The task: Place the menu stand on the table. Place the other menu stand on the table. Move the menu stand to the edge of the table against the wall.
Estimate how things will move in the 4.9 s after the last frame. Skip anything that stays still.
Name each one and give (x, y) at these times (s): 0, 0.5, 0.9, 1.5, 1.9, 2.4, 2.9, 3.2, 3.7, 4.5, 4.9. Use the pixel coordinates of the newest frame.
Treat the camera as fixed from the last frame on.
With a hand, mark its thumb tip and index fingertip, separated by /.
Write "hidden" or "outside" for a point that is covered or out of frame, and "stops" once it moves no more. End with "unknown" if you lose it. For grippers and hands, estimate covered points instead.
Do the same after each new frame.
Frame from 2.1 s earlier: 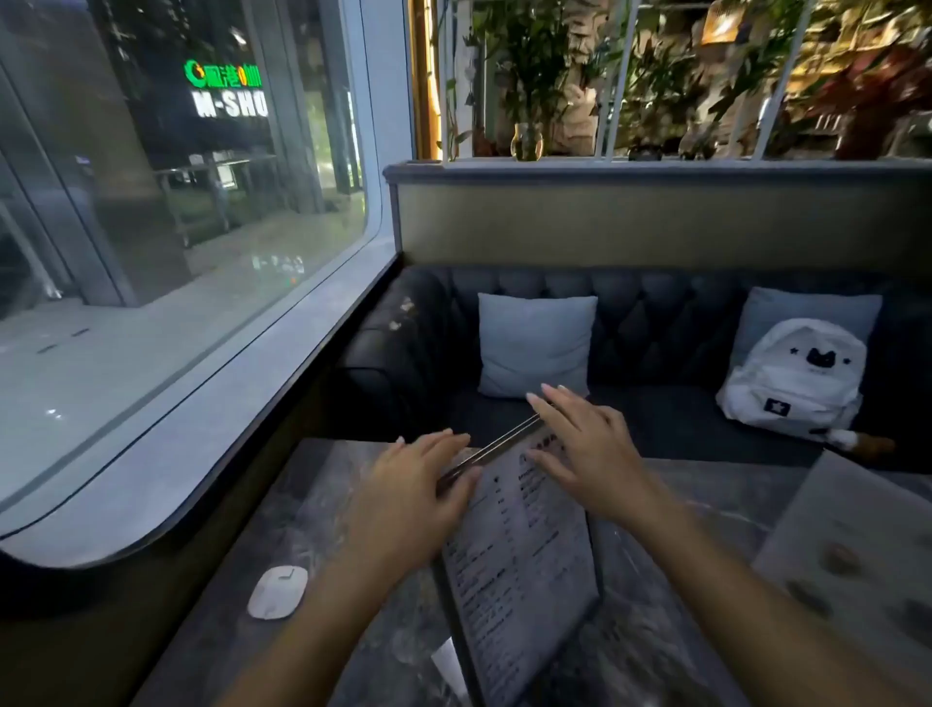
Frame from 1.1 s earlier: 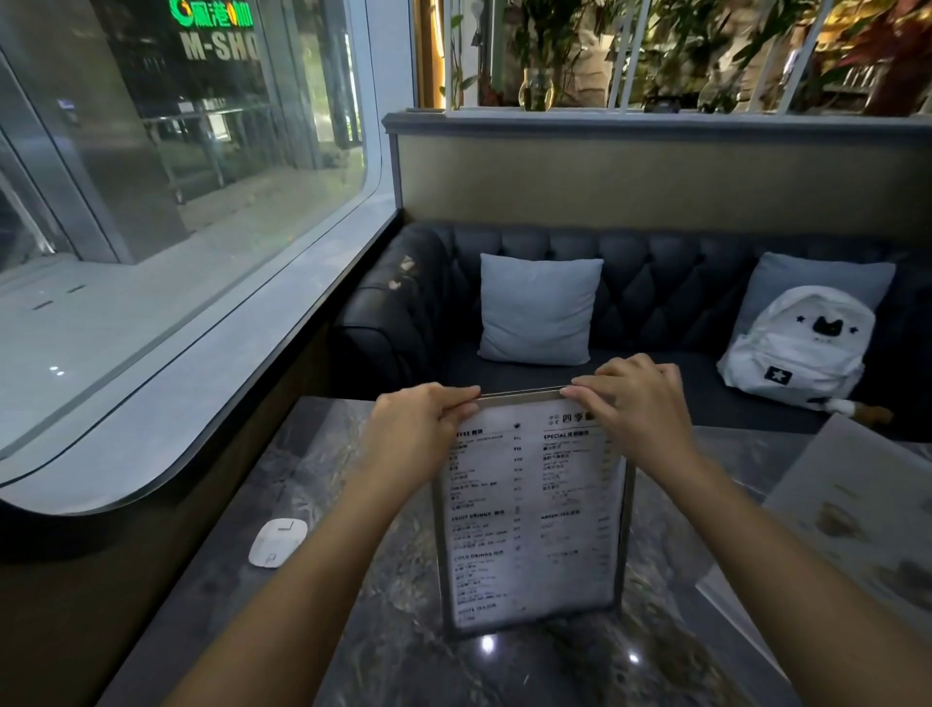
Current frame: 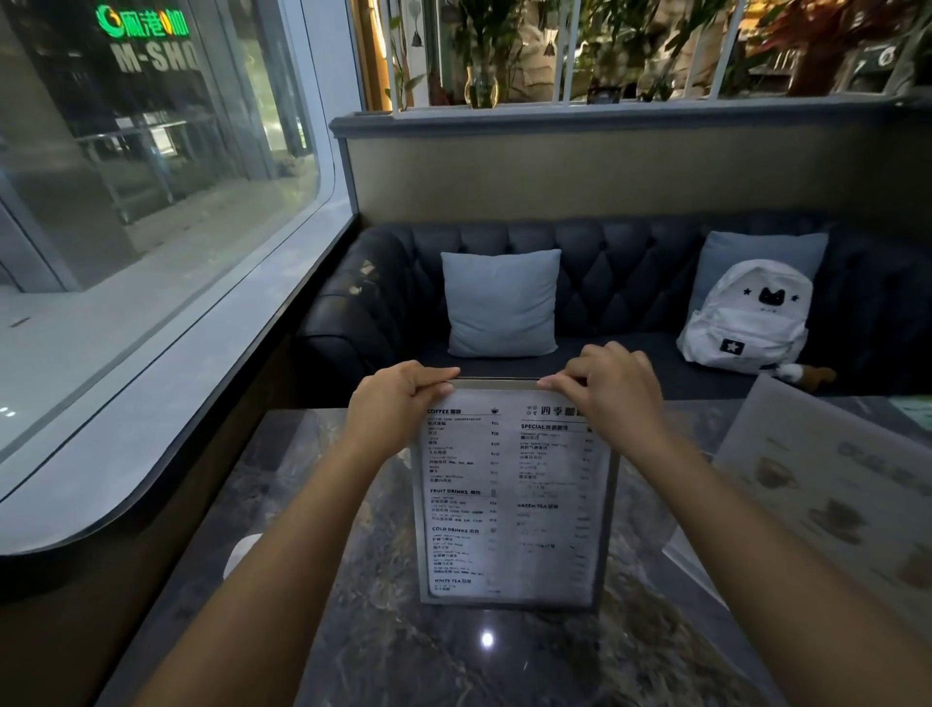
clear acrylic menu stand with drink pictures: (815, 518) (815, 518) (815, 518) (907, 574) (881, 562) (844, 551) (823, 547) (816, 546) (803, 529) stops
left hand: (448, 380)/(457, 368) (474, 372)/(467, 351) (648, 372)/(639, 339) (822, 441)/(856, 397) (832, 452)/(869, 403) (861, 494)/(872, 430) (861, 494)/(875, 432) (838, 479)/(840, 419) (583, 391)/(573, 347) (424, 424)/(418, 398) (422, 506)/(424, 495)
right hand: (537, 370)/(559, 386) (561, 371)/(582, 343) (740, 380)/(763, 351) outside outside outside outside outside (706, 369)/(711, 340) (597, 408)/(610, 390) (596, 487)/(590, 479)

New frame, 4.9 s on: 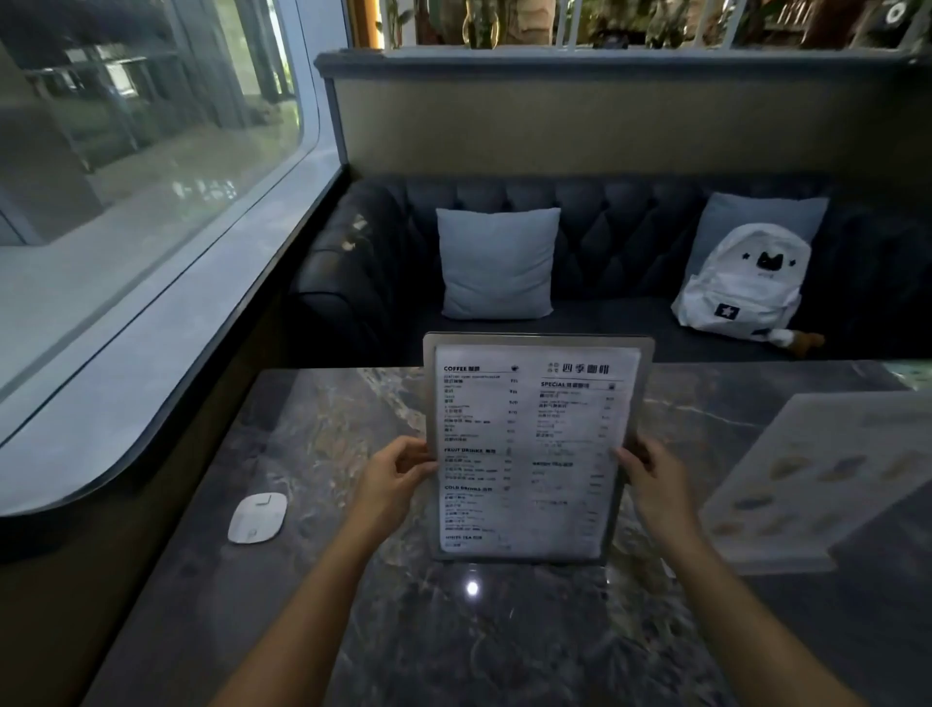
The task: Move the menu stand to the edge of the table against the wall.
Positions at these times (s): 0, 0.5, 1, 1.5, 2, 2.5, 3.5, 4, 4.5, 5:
gray-framed coffee menu stand: (532, 455) (528, 453) (441, 480) (267, 587) (170, 703) outside (214, 706) (189, 692) (153, 686) (118, 686)
left hand: (435, 464)/(439, 453) (439, 473)/(439, 464) (339, 552)/(338, 544) outside outside outside outside outside outside outside
right hand: (612, 445)/(606, 437) (612, 453)/(606, 456) (518, 462)/(509, 459) (328, 543)/(316, 555) (213, 650)/(204, 651) (175, 683)/(144, 703) (282, 698)/(291, 696) (235, 697)/(253, 702) (180, 689)/(203, 685) (147, 690)/(174, 688)

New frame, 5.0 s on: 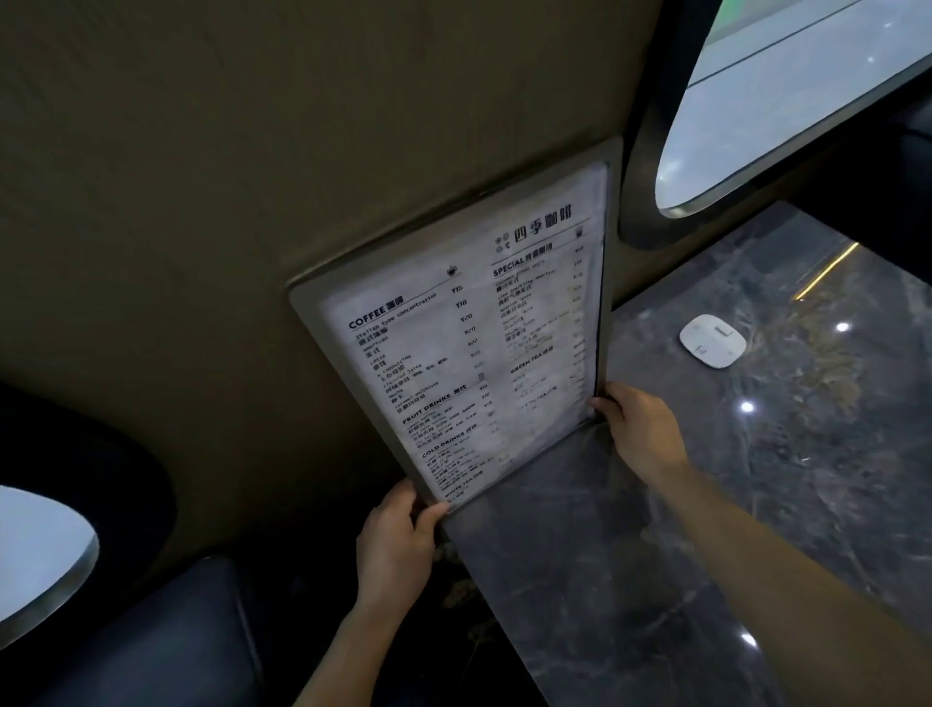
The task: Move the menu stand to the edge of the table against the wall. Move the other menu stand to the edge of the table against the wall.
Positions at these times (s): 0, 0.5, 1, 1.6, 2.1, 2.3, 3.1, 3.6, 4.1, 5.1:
gray-framed coffee menu stand: (484, 350) (476, 345) (453, 359) stops
clear acrylic menu stand with drink pictures: hidden hidden hidden hidden hidden hidden outside outside outside (753, 226)
left hand: (443, 496)/(434, 489) (443, 498)/(423, 523) (628, 541)/(598, 492) outside outside outside outside outside (761, 326)/(786, 345) (680, 240)/(676, 250)
right hand: (596, 395)/(603, 408) (615, 419)/(619, 414) (752, 542)/(778, 505) outside outside unknown

